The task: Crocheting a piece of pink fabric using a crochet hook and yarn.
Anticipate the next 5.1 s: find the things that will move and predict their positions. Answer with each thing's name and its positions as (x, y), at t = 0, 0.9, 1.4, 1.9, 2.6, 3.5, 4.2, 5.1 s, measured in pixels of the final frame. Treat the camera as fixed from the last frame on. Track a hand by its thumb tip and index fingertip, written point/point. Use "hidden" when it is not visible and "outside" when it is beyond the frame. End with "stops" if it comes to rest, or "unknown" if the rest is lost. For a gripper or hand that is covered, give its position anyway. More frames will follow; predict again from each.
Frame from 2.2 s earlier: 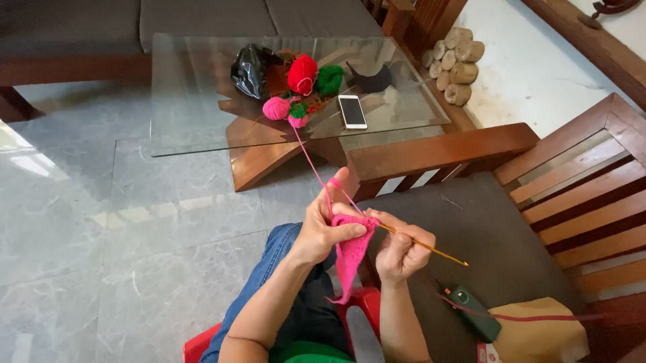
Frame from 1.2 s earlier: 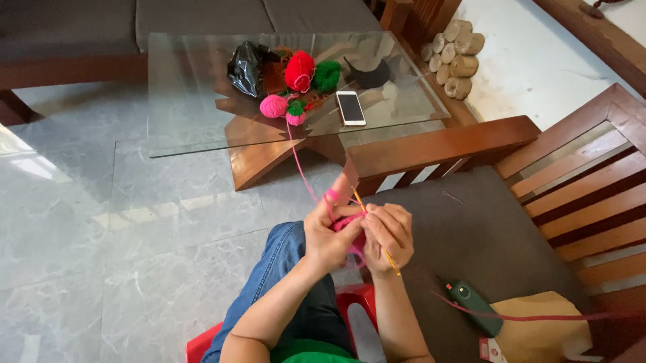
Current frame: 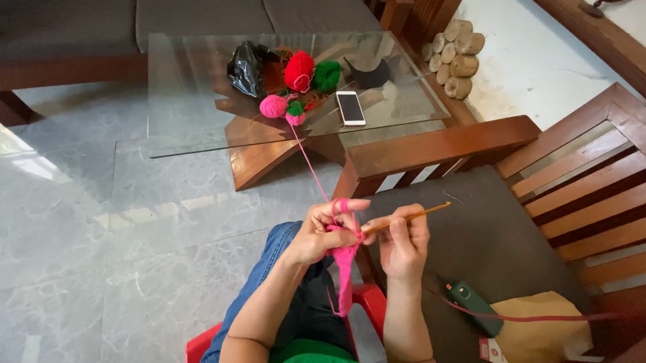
gold crochet hook: (406, 218) (434, 222) (397, 209) (392, 216) (401, 223) (401, 245) (414, 236) (416, 219)
pink crocheted fabric piece: (344, 262) (383, 260) (359, 236) (362, 245) (343, 241) (337, 273) (342, 254) (357, 254)
left hand: (359, 238)/(367, 207) (339, 222)/(331, 238) (349, 208)/(320, 156) (371, 228)/(340, 167) (357, 220)/(335, 168) (349, 224)/(351, 188) (355, 224)/(352, 196) (367, 229)/(360, 203)
right hand: (397, 218)/(396, 221) (442, 219)/(432, 224) (387, 208)/(386, 211) (390, 212)/(389, 212) (386, 217)/(384, 215) (385, 236)/(387, 232) (402, 233)/(400, 228) (410, 216)/(407, 216)

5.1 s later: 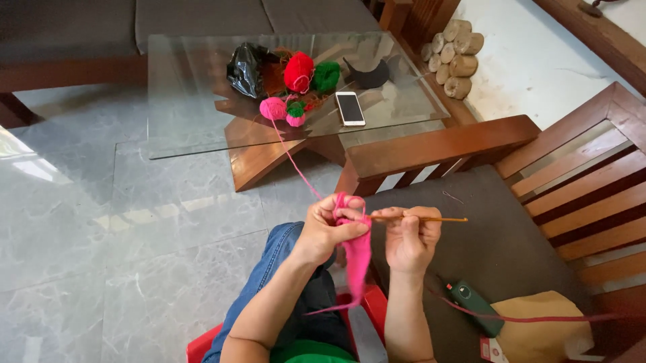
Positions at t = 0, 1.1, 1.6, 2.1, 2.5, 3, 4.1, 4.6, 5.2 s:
gold crochet hook: (416, 219) (406, 208) (407, 232) (401, 213) (400, 231) (403, 212) (378, 243) (381, 236) (409, 233)
pink crocheted fabric piece: (357, 254) (367, 234) (361, 254) (358, 249) (365, 231) (358, 244) (349, 236) (354, 232) (347, 238)
left hand: (367, 229)/(361, 203) (351, 213)/(338, 220) (376, 224)/(359, 180) (374, 230)/(362, 182) (372, 230)/(363, 187) (371, 235)/(368, 207) (356, 209)/(356, 196) (360, 215)/(352, 190) (355, 221)/(352, 209)
right hand: (410, 216)/(407, 216) (410, 206)/(404, 207) (390, 217)/(378, 211) (407, 212)/(398, 210) (387, 219)/(389, 217) (409, 210)/(400, 210) (363, 231)/(365, 226) (368, 224)/(372, 219) (395, 226)/(392, 227)

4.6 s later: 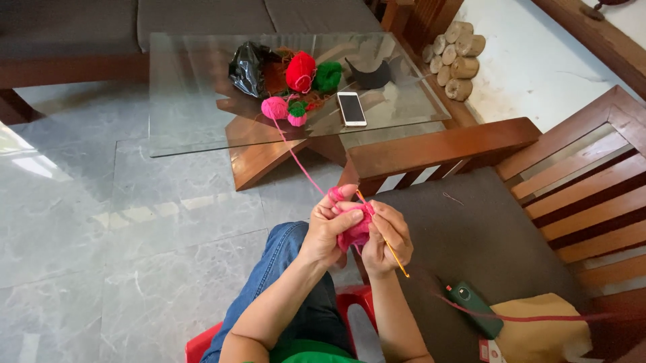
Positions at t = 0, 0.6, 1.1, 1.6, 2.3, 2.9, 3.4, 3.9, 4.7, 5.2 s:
gold crochet hook: (383, 234) (410, 231) (392, 219) (380, 226) (407, 227) (404, 218) (413, 217) (404, 221) (383, 238) (398, 230)
pink crocheted fabric piece: (355, 230) (348, 236) (356, 243) (354, 234) (346, 243) (352, 248) (374, 245) (363, 249) (356, 252) (352, 249)
left hand: (361, 213)/(354, 188) (357, 219)/(354, 208) (369, 224)/(353, 182) (363, 215)/(339, 174) (361, 226)/(340, 172) (364, 233)/(358, 183) (332, 206)/(332, 178) (346, 226)/(322, 155) (366, 224)/(334, 174) (362, 230)/(333, 172)
right hand: (370, 223)/(373, 218) (396, 224)/(393, 225) (377, 210)/(374, 218) (361, 216)/(366, 214) (398, 223)/(392, 223) (392, 216)/(392, 218) (416, 215)/(412, 217) (404, 220)/(402, 221) (370, 228)/(372, 227) (383, 226)/(381, 222)

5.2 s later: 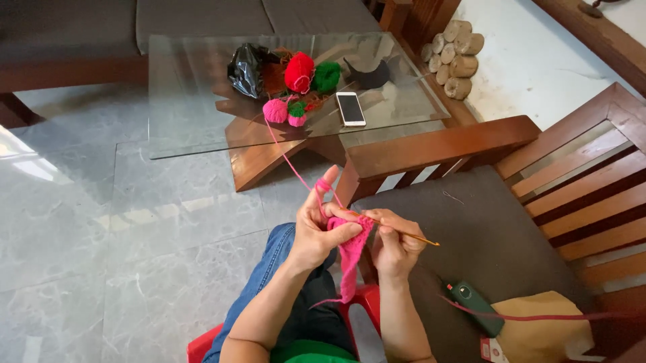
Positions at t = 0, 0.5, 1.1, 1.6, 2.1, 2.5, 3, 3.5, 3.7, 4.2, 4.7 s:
gold crochet hook: (398, 230) (410, 236) (416, 231) (409, 236) (398, 227) (392, 218) (411, 212) (412, 217) (380, 232) (391, 215) (407, 215)
pink crocheted fabric piece: (351, 249) (337, 263) (327, 271) (314, 287) (311, 287) (349, 231) (377, 238) (350, 248) (350, 249) (348, 251) (340, 255)
left hand: (361, 230)/(332, 172) (350, 226)/(341, 181) (358, 249)/(363, 198) (352, 257)/(375, 216) (347, 258)/(368, 226) (363, 222)/(344, 187) (358, 213)/(353, 191) (371, 226)/(315, 167) (364, 223)/(305, 176) (367, 233)/(341, 173) (367, 246)/(333, 166)
right hand: (383, 226)/(380, 222) (402, 234)/(400, 229) (415, 230)/(409, 228) (403, 241)/(399, 236) (399, 227)/(393, 226) (387, 216)/(384, 217) (417, 208)/(410, 210) (409, 213)/(407, 213) (365, 224)/(368, 223) (401, 216)/(393, 212) (412, 213)/(406, 215)

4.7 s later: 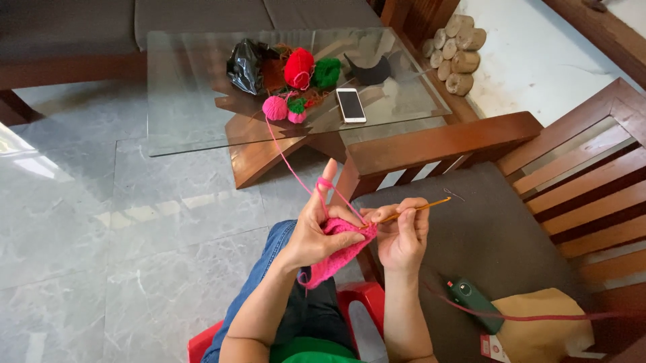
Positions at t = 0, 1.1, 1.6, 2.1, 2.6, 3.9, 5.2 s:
gold crochet hook: (407, 212) (415, 221) (389, 224) (403, 222) (410, 215) (416, 221) (383, 243)
pink crocheted fabric piece: (339, 251) (344, 245) (357, 234) (359, 240) (344, 249) (339, 247) (345, 251)
left hand: (367, 242)/(332, 161) (364, 230)/(322, 165) (370, 222)/(328, 187) (373, 223)/(316, 173) (366, 240)/(316, 161) (361, 236)/(342, 167) (363, 228)/(327, 164)
right hand: (412, 210)/(405, 211) (415, 220)/(407, 219) (377, 217)/(380, 215) (387, 215)/(389, 216) (407, 215)/(405, 218) (405, 219)/(406, 220) (369, 235)/(372, 233)

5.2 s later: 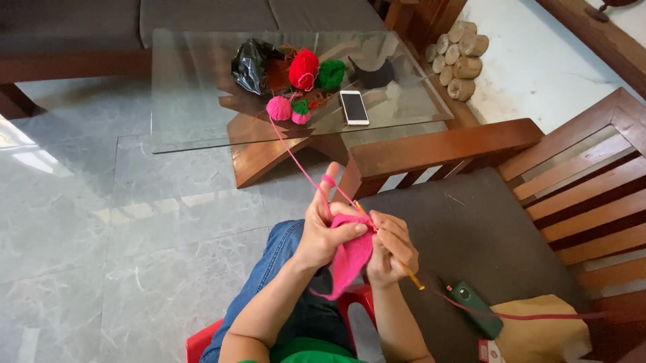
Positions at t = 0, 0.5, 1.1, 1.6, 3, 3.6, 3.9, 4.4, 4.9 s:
gold crochet hook: (389, 245) (416, 252) (411, 218) (378, 235) (398, 225) (397, 223) (404, 229) (415, 233) (410, 216)
pink crocheted fabric piece: (350, 252) (345, 250) (356, 247) (352, 242) (362, 232) (354, 240) (349, 243) (327, 280) (345, 253)
left hand: (369, 229)/(334, 165) (363, 235)/(346, 169) (371, 233)/(359, 183) (364, 221)/(329, 171) (368, 224)/(351, 179) (357, 214)/(331, 167) (355, 215)/(339, 173) (350, 246)/(372, 214) (362, 238)/(365, 214)
right hand: (375, 237)/(378, 235) (404, 240)/(396, 245) (405, 215)/(405, 216) (359, 222)/(365, 224) (383, 217)/(383, 217) (384, 219)/(381, 215) (392, 224)/(390, 221) (407, 235)/(401, 233) (408, 216)/(403, 217)

